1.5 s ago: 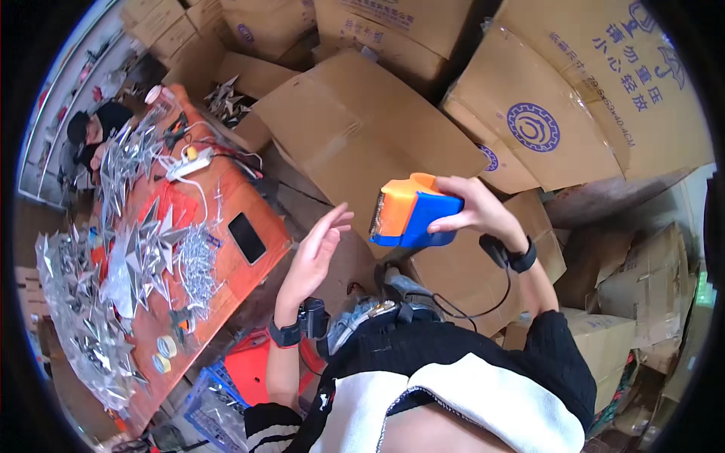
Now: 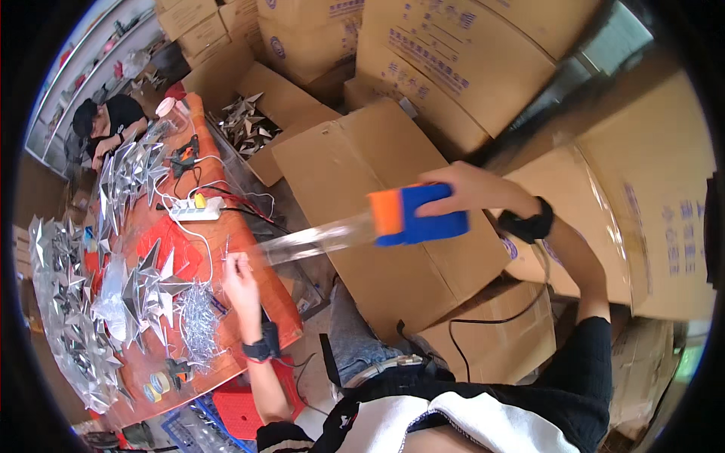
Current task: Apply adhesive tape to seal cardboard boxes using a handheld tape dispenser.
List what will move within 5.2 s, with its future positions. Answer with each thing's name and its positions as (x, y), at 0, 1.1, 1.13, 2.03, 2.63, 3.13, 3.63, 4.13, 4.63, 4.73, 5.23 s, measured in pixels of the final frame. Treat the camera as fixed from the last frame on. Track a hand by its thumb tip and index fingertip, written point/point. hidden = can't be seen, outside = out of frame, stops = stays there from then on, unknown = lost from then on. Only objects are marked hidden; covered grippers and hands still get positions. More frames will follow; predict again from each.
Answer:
orange and blue tape dispenser: (417, 214) (346, 107) (347, 107) (351, 106) (368, 91) (364, 92) (369, 92) (437, 57) (438, 69) (434, 73) (420, 87)
left hand: (252, 253)/(255, 256) (276, 160)/(272, 167) (277, 160)/(273, 167) (284, 153)/(267, 164) (285, 154)/(267, 165) (285, 154)/(268, 166) (285, 154)/(269, 164) (282, 154)/(266, 164) (284, 155)/(268, 164) (280, 158)/(265, 165) (279, 159)/(265, 165)
right hand: (424, 216)/(423, 197) (342, 107)/(349, 101) (342, 107)/(349, 101) (351, 105)/(351, 101) (367, 88)/(369, 85) (365, 93)/(367, 85) (372, 93)/(370, 84) (438, 62)/(442, 53) (434, 72)/(438, 62) (430, 77)/(433, 67) (419, 89)/(424, 79)

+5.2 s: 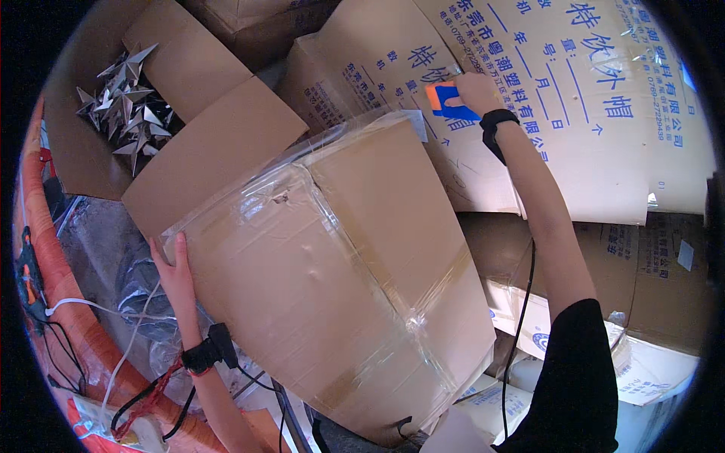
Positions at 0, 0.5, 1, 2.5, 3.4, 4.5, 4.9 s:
orange and blue tape dispenser: (451, 100) (426, 109) (431, 107) (441, 107) (408, 382) (441, 396) (442, 391)
left hand: (178, 237)/(152, 238) (177, 239)/(153, 239) (178, 239)/(152, 238) (183, 233)/(156, 235) (157, 226)/(132, 214) (392, 135)/(383, 114) (280, 171)/(266, 153)
right hand: (449, 104)/(462, 89) (422, 114)/(435, 99) (420, 109)/(430, 91) (416, 102)/(431, 101) (420, 384)/(415, 382) (451, 399)/(451, 398) (450, 395)/(449, 394)

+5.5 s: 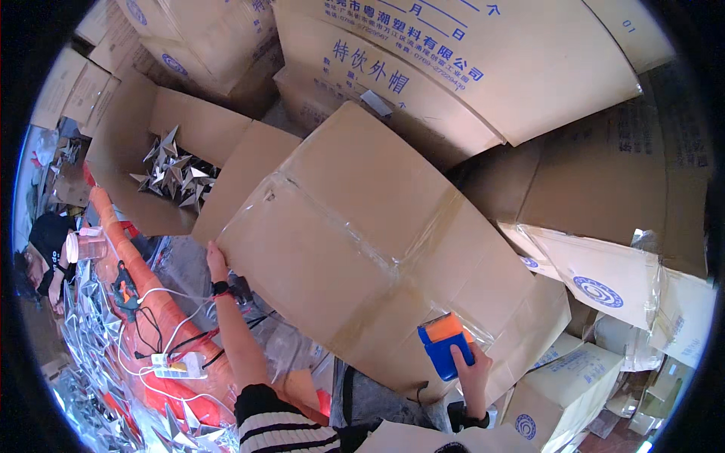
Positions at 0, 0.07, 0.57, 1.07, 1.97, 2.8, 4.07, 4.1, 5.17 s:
orange and blue tape dispenser: (446, 344) (448, 345) (440, 357) (502, 398) (477, 427) (472, 441) (485, 380) (486, 379) (472, 365)
left hand: (217, 239)/(225, 240) (215, 242)/(224, 242) (288, 273)/(279, 268) (344, 315)/(339, 308) (425, 376)/(423, 357) (392, 395)/(392, 384) (374, 439)/(375, 434) (372, 438)/(371, 434) (328, 424)/(331, 426)
right hand: (456, 348)/(462, 349) (455, 348)/(461, 349) (446, 363)/(456, 363) (509, 404)/(510, 397) (483, 426)/(480, 425) (478, 437)/(477, 440) (481, 378)/(489, 371) (481, 377)/(489, 370) (470, 361)/(477, 357)

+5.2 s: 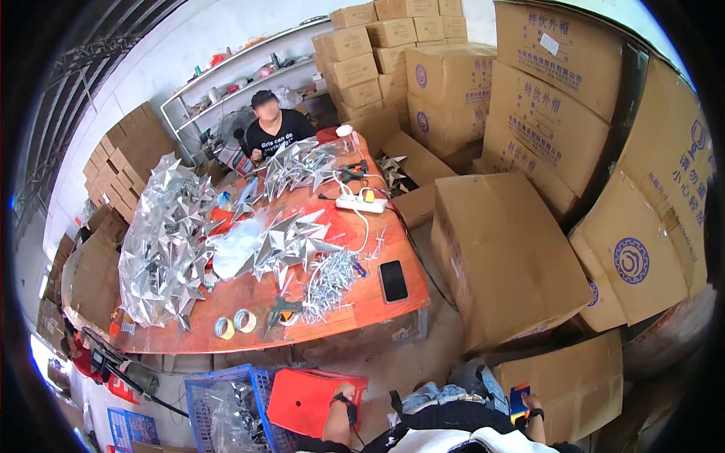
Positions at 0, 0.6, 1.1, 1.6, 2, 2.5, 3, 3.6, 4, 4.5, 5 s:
orange and blue tape dispenser: (520, 403) (561, 294) (573, 246) (571, 259) (550, 267) (528, 310) (532, 313) (549, 308) (579, 302) (572, 306) (572, 309)
left hand: (354, 389)/(354, 393) (537, 263)/(536, 244) (542, 249)/(536, 240) (531, 259)/(526, 262) (511, 257)/(507, 258) (494, 303)/(487, 303) (503, 307)/(496, 310) (485, 318)/(477, 328) (458, 343)/(454, 348) (470, 352)/(463, 358) (472, 351)/(467, 356)
right hand: (522, 392)/(527, 399) (574, 287)/(572, 290) (593, 214)/(588, 226) (600, 225)/(595, 240) (566, 257)/(570, 256) (541, 306)/(531, 308) (548, 316)/(531, 313) (565, 311)/(559, 300) (583, 304)/(581, 297) (575, 306)/(573, 300) (575, 310)/(569, 304)

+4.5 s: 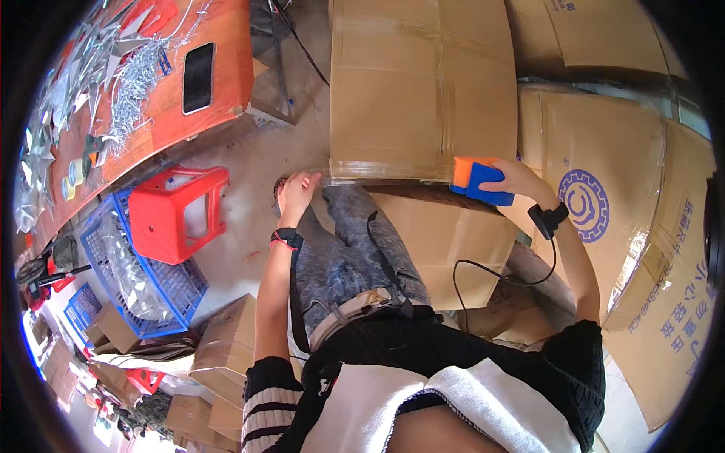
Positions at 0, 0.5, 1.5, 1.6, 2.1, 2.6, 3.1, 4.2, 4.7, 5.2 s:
orange and blue tape dispenser: (481, 181) (480, 184) (470, 180) (469, 180) (457, 180) (444, 183) (492, 200) (506, 200) (498, 203) (497, 204)
left hand: (318, 176)/(310, 180) (325, 172)/(319, 174) (349, 172)/(325, 161) (347, 172)/(324, 163) (329, 168)/(309, 166) (309, 162)/(295, 163) (318, 162)/(302, 160) (328, 173)/(305, 157) (327, 174)/(307, 151) (327, 174)/(306, 150)
right hand: (484, 187)/(486, 171) (482, 190)/(479, 172) (469, 185)/(467, 169) (468, 186)/(466, 169) (457, 186)/(455, 168) (443, 190)/(442, 171) (496, 211)/(497, 197) (503, 209)/(512, 196) (494, 211)/(505, 200) (491, 212)/(503, 202)

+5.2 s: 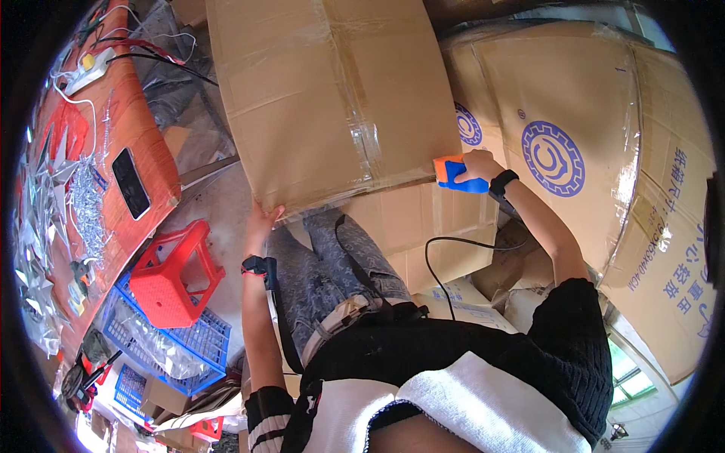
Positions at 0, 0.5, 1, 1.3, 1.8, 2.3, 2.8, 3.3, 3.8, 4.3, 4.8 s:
orange and blue tape dispenser: (461, 173) (465, 176) (464, 177) (458, 175) (454, 176) (459, 179) (499, 187) (481, 174) (478, 173) (478, 169) (464, 180)
left hand: (282, 209)/(255, 192) (281, 210)/(254, 192) (281, 210)/(250, 190) (279, 211)/(248, 194) (360, 201)/(364, 177) (403, 195)/(414, 172) (398, 191)/(415, 171) (402, 194)/(418, 172) (378, 186)/(379, 157) (285, 211)/(286, 207) (251, 209)/(249, 212)
right hand: (456, 184)/(467, 168) (462, 187)/(474, 169) (461, 186)/(473, 168) (454, 185)/(466, 166) (447, 182)/(456, 168) (457, 187)/(467, 174) (496, 195)/(506, 186) (473, 172)/(476, 171) (465, 170)/(467, 171) (467, 164)/(471, 164) (455, 183)/(464, 174)

